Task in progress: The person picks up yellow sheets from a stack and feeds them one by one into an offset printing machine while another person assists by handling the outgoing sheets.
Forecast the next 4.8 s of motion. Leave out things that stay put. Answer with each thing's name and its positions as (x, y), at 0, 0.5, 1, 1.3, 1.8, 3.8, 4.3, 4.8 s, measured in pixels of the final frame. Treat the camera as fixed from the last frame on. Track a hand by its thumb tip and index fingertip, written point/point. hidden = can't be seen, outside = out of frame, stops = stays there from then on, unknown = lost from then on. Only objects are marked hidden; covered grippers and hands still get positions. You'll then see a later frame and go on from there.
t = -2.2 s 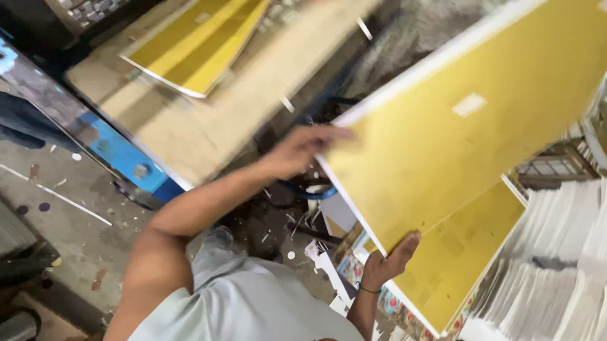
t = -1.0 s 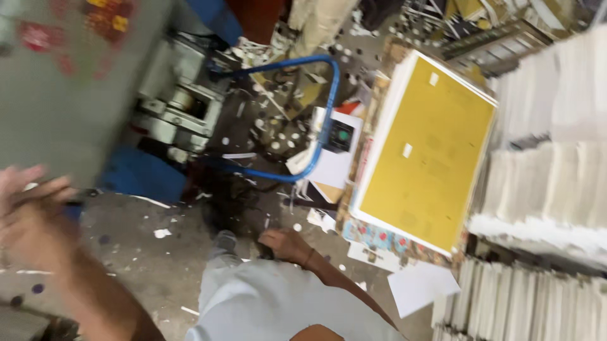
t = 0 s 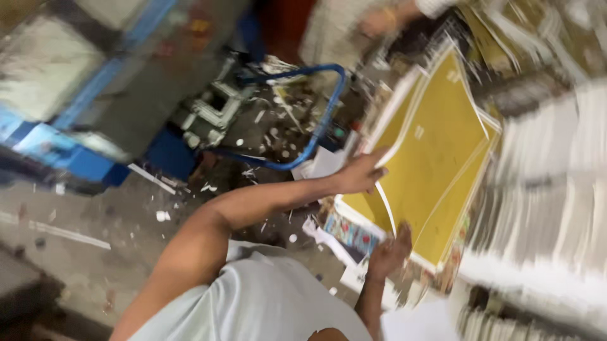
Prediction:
yellow printed sheet: (432, 152) (409, 154) (412, 162) (416, 159) (421, 157) hidden hidden hidden
left hand: (377, 179)/(381, 159) (335, 193)/(335, 174) (338, 213)/(346, 189) (347, 210)/(343, 177) (342, 200)/(332, 176) unknown
right hand: (391, 237)/(404, 226) (391, 242)/(420, 225) (419, 260)/(442, 240) (435, 246)/(463, 239) (431, 239)/(458, 243) (273, 208)/(268, 198) (391, 233)/(397, 217) (338, 228)/(356, 216)

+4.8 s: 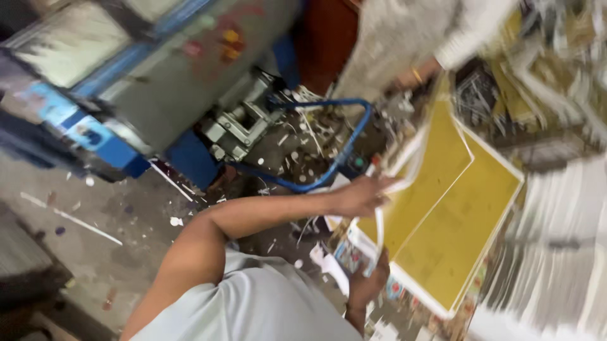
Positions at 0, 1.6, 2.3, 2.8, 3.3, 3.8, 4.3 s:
yellow printed sheet: (425, 175) hidden hidden (152, 20) hidden hidden hidden
yellow printed sheet: (460, 223) (460, 223) (446, 200) (410, 74) (225, 56) hidden hidden
yellow printed sheet: hidden hidden hidden (443, 216) (443, 216) (443, 216) (425, 200)
left hand: (375, 204)/(385, 190) (109, 76)/(122, 71) (377, 215)/(377, 206) (246, 107)/(259, 92) (131, 78)/(130, 72) unknown
right hand: (361, 257)/(381, 247) (438, 252)/(451, 251) (364, 259)/(388, 243) (336, 194)/(350, 174) (222, 127)/(214, 112) (286, 191)/(282, 180) (382, 239)/(380, 235)

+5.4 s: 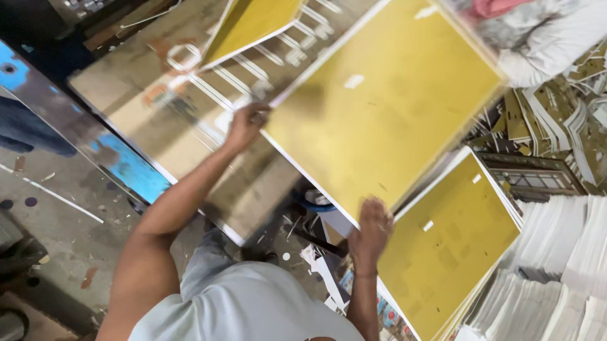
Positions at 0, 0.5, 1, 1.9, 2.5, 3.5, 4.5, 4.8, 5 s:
yellow printed sheet: (381, 109) (263, 57) hidden hidden (249, 35) hidden hidden hidden hidden
yellow printed sheet: (446, 244) (446, 244) (446, 244) (473, 250) (419, 106) hidden hidden (264, 70) hidden
yellow printed sheet: hidden hidden hidden hidden (453, 256) (453, 256) (476, 258) (445, 230) (436, 227)
left hand: (263, 118)/(269, 108) (132, 41)/(120, 43) unknown
right hand: (362, 222)/(366, 201) (310, 182)/(310, 178) (303, 266)/(296, 253) (397, 308)/(423, 301) (365, 235)/(380, 216) (298, 284)/(293, 275) (424, 334)/(439, 329) (391, 305)/(404, 294) (418, 306)/(434, 298)

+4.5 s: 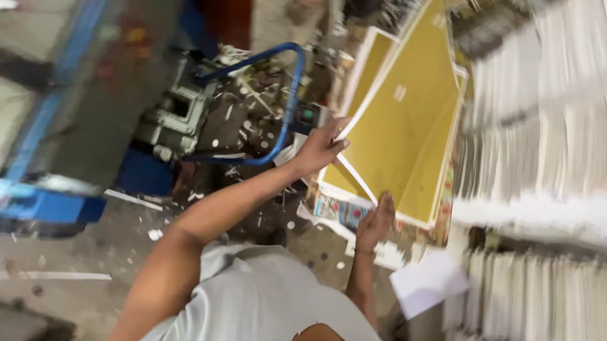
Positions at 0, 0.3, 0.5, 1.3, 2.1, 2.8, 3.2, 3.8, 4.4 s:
yellow printed sheet: (403, 118) (370, 111) (366, 114) (373, 109) (373, 119) (193, 12) (120, 55) hidden hidden
yellow printed sheet: hidden hidden hidden hidden hidden (318, 115) (318, 115) (350, 114) (360, 123)
left hand: (337, 143)/(339, 121) (301, 162)/(303, 148) (305, 168)/(307, 153) (315, 189)/(322, 170) (303, 148)/(305, 131) (80, 91)/(79, 79) (2, 121)/outside outside (293, 156)/(285, 142)
right hand: (369, 205)/(379, 193) (340, 200)/(346, 184) (370, 188)/(379, 173) (345, 176)/(350, 159) (354, 214)/(369, 201) (238, 132)/(223, 107) (180, 147)/(168, 136) (318, 198)/(328, 175) (336, 196)/(350, 176)

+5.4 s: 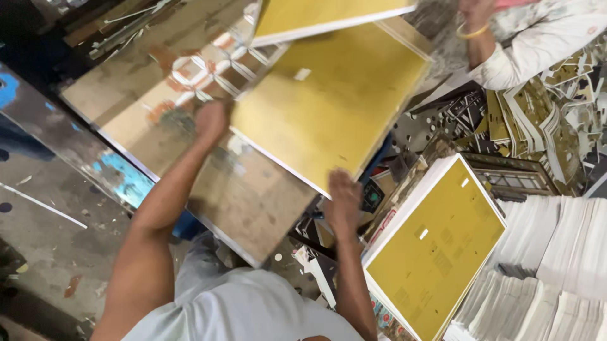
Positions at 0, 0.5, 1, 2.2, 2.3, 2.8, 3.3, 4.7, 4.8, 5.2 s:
yellow printed sheet: (330, 102) hidden hidden (220, 117) (220, 117) hidden hidden hidden hidden hidden
yellow printed sheet: (439, 246) (439, 246) (466, 263) (546, 235) (414, 127) (255, 58) hidden (206, 99) (206, 99) hidden
yellow printed sheet: hidden hidden hidden (443, 254) (443, 254) (443, 254) (443, 254) (456, 149) (403, 123) (262, 72)
right hand: (334, 197)/(332, 175) (340, 217)/(342, 212) (449, 322)/(468, 328) (407, 299)/(432, 293) (372, 246)/(383, 220) (321, 196)/(321, 189) (308, 285)/(303, 277) (380, 273)/(402, 263) (363, 252)/(377, 234) (291, 191)/(290, 181)

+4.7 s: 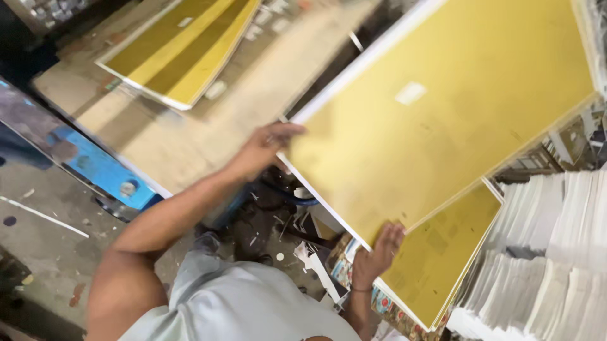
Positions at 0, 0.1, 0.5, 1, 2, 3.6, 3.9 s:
yellow printed sheet: (441, 118) (390, 98) (255, 59) hidden hidden hidden hidden
yellow printed sheet: (441, 256) (441, 256) (441, 256) (441, 256) (457, 231) hidden hidden
yellow printed sheet: hidden hidden hidden hidden (494, 301) (494, 301) (460, 241)
left hand: (286, 144)/(302, 133) (259, 123)/(268, 113) (140, 62)/(137, 61) (141, 88)/(153, 82) (419, 266)/(440, 233) (211, 128)/(216, 121) (319, 222)/(330, 212)
right hand: (370, 236)/(390, 223) (353, 217)/(366, 198) (281, 158)/(280, 148) (306, 245)/(302, 236) (392, 290)/(416, 284) (283, 269)/(280, 261) (403, 286)/(421, 285)

